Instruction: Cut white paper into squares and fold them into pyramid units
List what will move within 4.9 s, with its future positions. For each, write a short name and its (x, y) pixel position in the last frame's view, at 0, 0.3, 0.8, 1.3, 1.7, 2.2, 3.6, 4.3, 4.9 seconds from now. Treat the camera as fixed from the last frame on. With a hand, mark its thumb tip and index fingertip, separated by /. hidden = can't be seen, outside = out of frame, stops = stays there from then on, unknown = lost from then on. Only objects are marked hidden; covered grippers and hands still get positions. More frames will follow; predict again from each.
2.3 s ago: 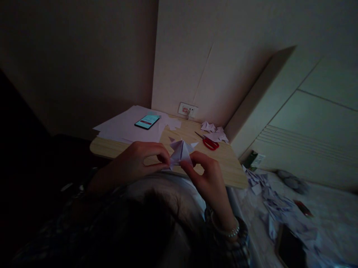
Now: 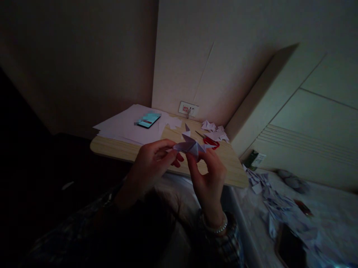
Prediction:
folded white paper origami piece: (191, 146) (191, 146) (190, 145) (180, 148) (173, 140) (175, 142) (180, 149) (181, 149) (181, 144)
left hand: (181, 151)/(182, 153) (180, 147)/(181, 150) (182, 150)/(179, 150) (182, 159)/(178, 152) (179, 150)/(174, 144) (180, 152)/(175, 148) (183, 158)/(181, 151) (180, 154)/(179, 150) (178, 149)/(179, 152)
right hand: (191, 154)/(190, 165) (189, 154)/(188, 166) (187, 154)/(187, 162) (182, 157)/(183, 163) (183, 156)/(186, 155) (186, 155)/(186, 160) (188, 157)/(190, 165) (181, 157)/(183, 163) (180, 151)/(181, 151)

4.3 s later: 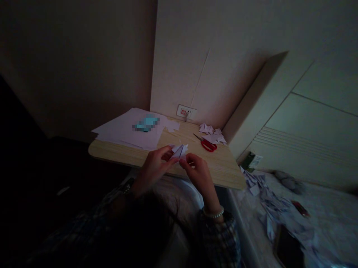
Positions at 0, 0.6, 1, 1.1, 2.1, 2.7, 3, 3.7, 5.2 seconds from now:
folded white paper origami piece: (179, 152) (179, 146) (179, 140) (179, 138) (179, 125) (177, 123) (179, 122) (180, 129) (187, 132)
left hand: (178, 156)/(177, 153) (176, 151)/(177, 155) (179, 138)/(179, 140) (179, 136)/(180, 138) (178, 132)/(178, 132) (179, 123)/(176, 131) (181, 122)/(177, 129) (178, 128)/(177, 132) (174, 126)/(175, 130)
right hand: (179, 160)/(181, 166) (178, 154)/(179, 153) (180, 140)/(180, 139) (179, 139)/(179, 137) (181, 135)/(177, 136) (180, 129)/(179, 130) (183, 130)/(182, 125) (180, 132)/(181, 131) (189, 147)/(185, 137)

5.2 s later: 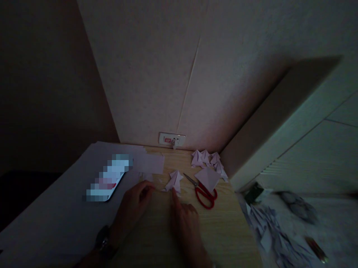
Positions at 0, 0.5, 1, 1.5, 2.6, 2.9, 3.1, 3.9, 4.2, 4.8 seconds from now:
folded white paper origami piece: (175, 181) (174, 181) (174, 180) (164, 190) (164, 163) (161, 167) (161, 170) (162, 169) stops
left hand: (152, 189)/(155, 191) (152, 190)/(155, 192) (152, 191)/(156, 193) (151, 189)/(155, 191) (161, 170)/(159, 171) (159, 173)/(157, 177) (158, 176)/(154, 180) (158, 177)/(155, 177) (157, 177)/(151, 179) (158, 175)/(155, 177)
right hand: (179, 212)/(172, 191) (180, 206)/(171, 189) (181, 205)/(170, 191) (175, 196)/(169, 198) (166, 170)/(169, 176) (162, 173)/(168, 180) (163, 175)/(167, 182) (163, 176)/(165, 180) (162, 176)/(164, 180) (163, 174)/(163, 174)

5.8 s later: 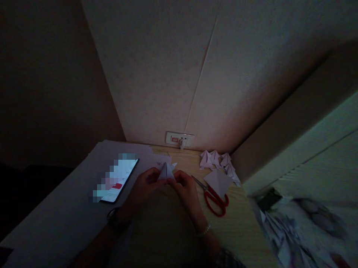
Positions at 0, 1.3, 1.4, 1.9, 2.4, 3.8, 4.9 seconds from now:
left hand: (168, 180)/(165, 178) (167, 179)/(164, 179) (167, 179)/(163, 179) (166, 180)/(162, 179) (167, 180)/(162, 179) (171, 181)/(164, 185) (171, 171)/(167, 176)
right hand: (168, 178)/(172, 183) (167, 178)/(171, 183) (167, 179)/(171, 183) (168, 179)/(169, 183) (168, 179)/(172, 184) (169, 182)/(178, 188) (178, 170)/(180, 176)

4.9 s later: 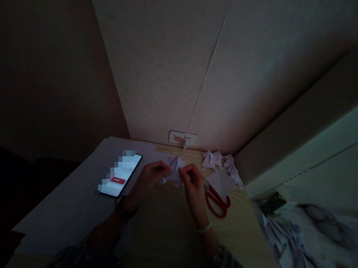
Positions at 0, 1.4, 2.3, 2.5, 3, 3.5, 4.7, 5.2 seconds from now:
folded white paper origami piece: (175, 169) (170, 178) (169, 177) (168, 174) (168, 174) (168, 181) (168, 177) (172, 177)
left hand: (173, 169)/(169, 174) (173, 171)/(164, 175) (173, 172)/(165, 173) (171, 169)/(165, 171) (171, 171)/(162, 175) (173, 178)/(169, 176) (172, 171)/(163, 176) (173, 178)/(166, 178)
right hand: (181, 169)/(182, 175) (175, 172)/(177, 176) (172, 173)/(175, 176) (172, 176)/(172, 179) (170, 176)/(175, 182) (174, 174)/(177, 176) (174, 173)/(176, 172) (176, 172)/(178, 173)

